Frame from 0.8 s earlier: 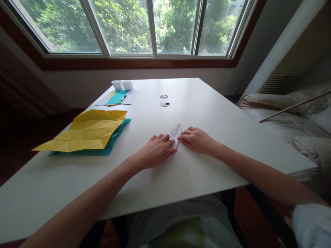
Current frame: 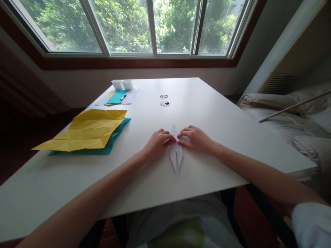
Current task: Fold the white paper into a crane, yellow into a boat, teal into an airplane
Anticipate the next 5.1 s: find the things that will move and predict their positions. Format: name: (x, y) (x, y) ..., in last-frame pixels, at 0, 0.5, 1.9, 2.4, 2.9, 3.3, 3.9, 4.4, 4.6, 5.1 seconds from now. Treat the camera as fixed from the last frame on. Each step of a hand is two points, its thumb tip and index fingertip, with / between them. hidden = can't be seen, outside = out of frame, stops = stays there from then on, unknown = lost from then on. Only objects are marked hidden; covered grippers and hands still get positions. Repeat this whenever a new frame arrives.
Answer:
white origami paper: (176, 148) (176, 147) (176, 147) (177, 149) (177, 149) (177, 146) (177, 134) (183, 127) (181, 142) (177, 145)
left hand: (173, 141)/(176, 143) (173, 140)/(169, 133) (169, 146)/(175, 146) (176, 148)/(173, 142) (175, 140)/(173, 140) (176, 142)/(177, 133) (176, 133)/(174, 130) (174, 130)/(174, 128) (172, 135)/(175, 134) (170, 145)/(174, 144)
right hand: (179, 142)/(177, 139) (179, 142)/(178, 131) (184, 143)/(178, 145) (181, 147)/(179, 143) (180, 146)/(179, 142) (180, 146)/(180, 142) (180, 134)/(179, 133) (184, 131)/(183, 127) (184, 135)/(180, 135) (183, 146)/(179, 145)

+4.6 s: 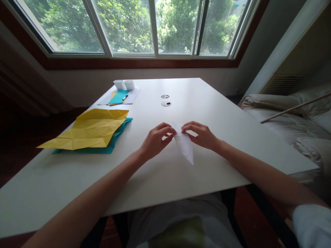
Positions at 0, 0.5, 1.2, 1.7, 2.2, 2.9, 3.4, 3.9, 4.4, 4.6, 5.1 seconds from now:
white origami paper: (183, 141) (179, 145) (177, 134) (177, 136) (177, 136) (177, 132) (176, 124) stops
left hand: (174, 135)/(177, 134) (172, 145)/(176, 144) (174, 140)/(174, 130) (176, 141)/(177, 142) (175, 141)/(177, 140) (174, 137)/(173, 131) (174, 132)/(170, 123) (173, 131)/(171, 127) (178, 132)/(176, 128) (179, 134)/(176, 129) (172, 131)/(174, 130)
right hand: (186, 135)/(182, 134) (185, 145)/(181, 144) (181, 139)/(179, 127) (181, 140)/(178, 138) (181, 141)/(178, 139) (180, 139)/(182, 130) (181, 135)/(182, 122) (181, 133)/(181, 126) (180, 137)/(177, 128) stops

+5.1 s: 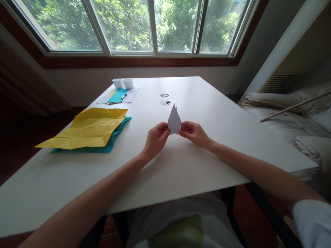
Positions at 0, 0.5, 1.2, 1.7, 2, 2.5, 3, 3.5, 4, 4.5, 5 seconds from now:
white origami paper: (174, 121) (173, 120) (173, 122) (174, 122) (174, 121) (175, 124) (175, 126) (174, 130) (174, 135) (175, 141) (175, 140)
left hand: (170, 130)/(172, 128) (172, 128)/(166, 124) (173, 129)/(174, 129) (174, 130)/(169, 126) (176, 132)/(172, 130) (173, 131)/(167, 123) (174, 130)/(171, 126) (171, 128)/(170, 123) (172, 131)/(167, 121) (172, 137)/(175, 135) (173, 141)/(172, 131)
right hand: (178, 134)/(177, 127) (179, 130)/(177, 125) (179, 135)/(178, 128) (178, 136)/(176, 131) (178, 137)/(177, 131) (180, 132)/(180, 123) (179, 133)/(179, 124) (178, 138)/(177, 128) (178, 136)/(177, 132) (178, 138)/(174, 134) (178, 140)/(177, 132)

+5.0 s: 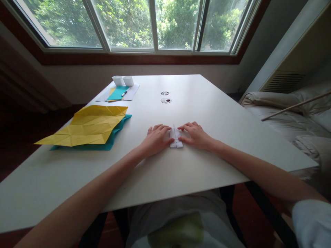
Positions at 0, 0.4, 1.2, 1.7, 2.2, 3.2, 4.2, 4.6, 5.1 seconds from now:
white origami paper: (176, 138) (176, 137) (175, 140) (176, 142) (175, 144) (175, 132) (179, 139) (178, 143) (178, 139)
left hand: (173, 139)/(172, 129) (173, 140)/(171, 132) (172, 142)/(169, 142) (171, 145)/(173, 147) (173, 142)/(169, 138) (174, 133)/(169, 124) (172, 136)/(176, 136) (171, 144)/(177, 142) (175, 138)/(175, 140)
right hand: (179, 138)/(178, 130) (179, 138)/(178, 131) (181, 141)/(181, 141) (182, 143)/(178, 145) (180, 144)/(179, 142) (179, 136)/(181, 126) (184, 135)/(182, 137) (186, 144)/(179, 142) (183, 136)/(181, 133)

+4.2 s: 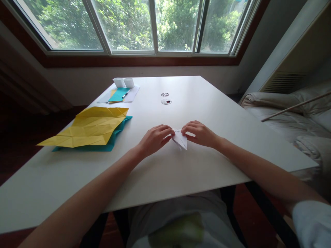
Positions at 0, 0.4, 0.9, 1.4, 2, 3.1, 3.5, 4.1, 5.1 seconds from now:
white origami paper: (179, 139) (178, 143) (178, 139) (178, 143) (178, 143) (177, 142) (178, 131) (178, 129) (177, 136)
left hand: (173, 137)/(176, 137) (171, 144)/(177, 143) (175, 139)/(175, 141) (175, 139)/(177, 139) (171, 144)/(182, 143) (173, 146)/(178, 144) (173, 139)/(176, 135) (173, 129)/(172, 126) (175, 134)/(171, 126)
right hand: (184, 136)/(182, 137) (186, 144)/(180, 142) (183, 137)/(181, 133) (181, 137)/(178, 136) (180, 139)/(178, 137) (183, 146)/(179, 145) (183, 132)/(181, 133) (184, 127)/(182, 124) (182, 133)/(180, 131)

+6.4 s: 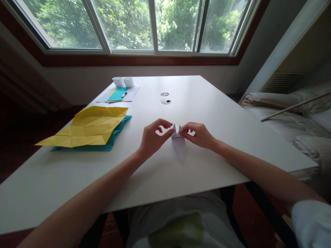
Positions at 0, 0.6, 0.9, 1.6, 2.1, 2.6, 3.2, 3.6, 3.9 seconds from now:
left hand: (174, 130)/(171, 127) (174, 130)/(173, 128) (175, 130)/(173, 128) (175, 129)/(177, 124) (173, 134)/(175, 134) stops

